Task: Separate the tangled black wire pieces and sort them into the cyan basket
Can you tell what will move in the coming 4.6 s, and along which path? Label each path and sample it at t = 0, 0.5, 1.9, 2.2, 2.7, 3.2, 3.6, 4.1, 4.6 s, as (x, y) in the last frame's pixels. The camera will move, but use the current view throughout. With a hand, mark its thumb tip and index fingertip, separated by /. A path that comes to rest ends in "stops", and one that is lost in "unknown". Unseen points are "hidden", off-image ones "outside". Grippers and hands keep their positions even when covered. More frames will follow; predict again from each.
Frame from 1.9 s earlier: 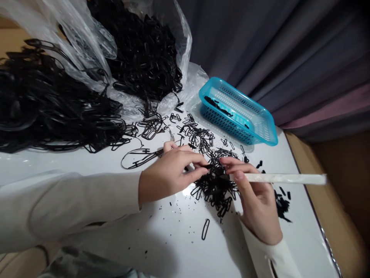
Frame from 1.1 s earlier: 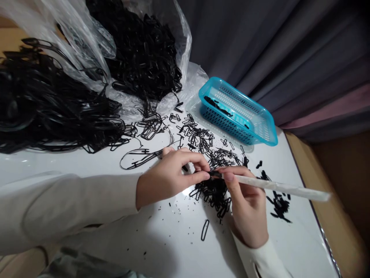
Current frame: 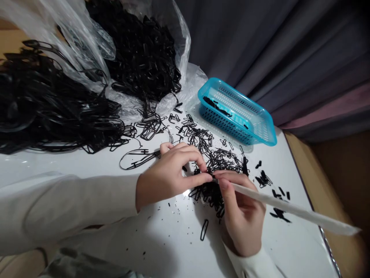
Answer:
white tweezers: (280, 204) (277, 220) (292, 205) (287, 203) (250, 238) (280, 208) (281, 175) (247, 175) (263, 176)
small black wire piece: (212, 176) (222, 170) (212, 172) (211, 170) (206, 178) hidden hidden hidden hidden
left hand: (212, 178)/(203, 175) (205, 178)/(198, 182) (208, 168)/(200, 178) (209, 167)/(204, 178) (205, 177)/(199, 181) (212, 200)/(200, 200) (213, 183)/(208, 181) (189, 156)/(195, 155) (214, 193)/(206, 185)
right hand: (223, 181)/(216, 181) (231, 178)/(227, 176) (227, 179)/(222, 177) (226, 178)/(219, 178) (214, 186)/(206, 184) (249, 170)/(244, 169) (240, 165)/(236, 167) (217, 187)/(217, 194) (230, 173)/(223, 176)

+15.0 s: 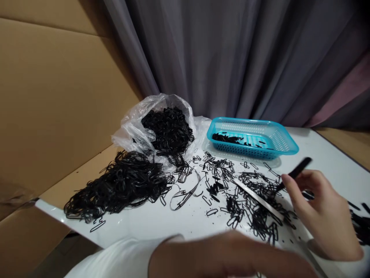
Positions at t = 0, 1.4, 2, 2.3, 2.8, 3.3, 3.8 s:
black tweezers: (292, 175) (284, 221) (282, 222) (282, 221) (281, 225) (280, 225) (278, 225)
right hand: (283, 179)/(290, 182) (265, 216)/(270, 216) (261, 216)/(267, 214) (261, 214)/(264, 211) (262, 219)/(265, 216) (262, 218)/(264, 216) (260, 216)/(261, 214)

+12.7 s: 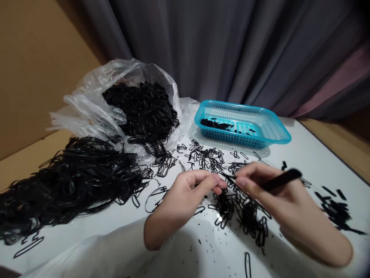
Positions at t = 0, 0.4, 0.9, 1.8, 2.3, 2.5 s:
black tweezers: (266, 185) (262, 124) (222, 183) (295, 195) (283, 209) (283, 211)
small black wire piece: hidden hidden (206, 174) (220, 179) stops
left hand: (220, 176)/(224, 191) (203, 162)/(212, 164) (200, 170)/(208, 170) (215, 182)/(217, 183) (216, 184)/(219, 185) (216, 184)/(219, 186)
right hand: (239, 173)/(238, 181) (249, 129)/(245, 128) (213, 184)/(208, 177) (304, 182)/(262, 182) (288, 207)/(255, 194) (278, 207)/(252, 197)

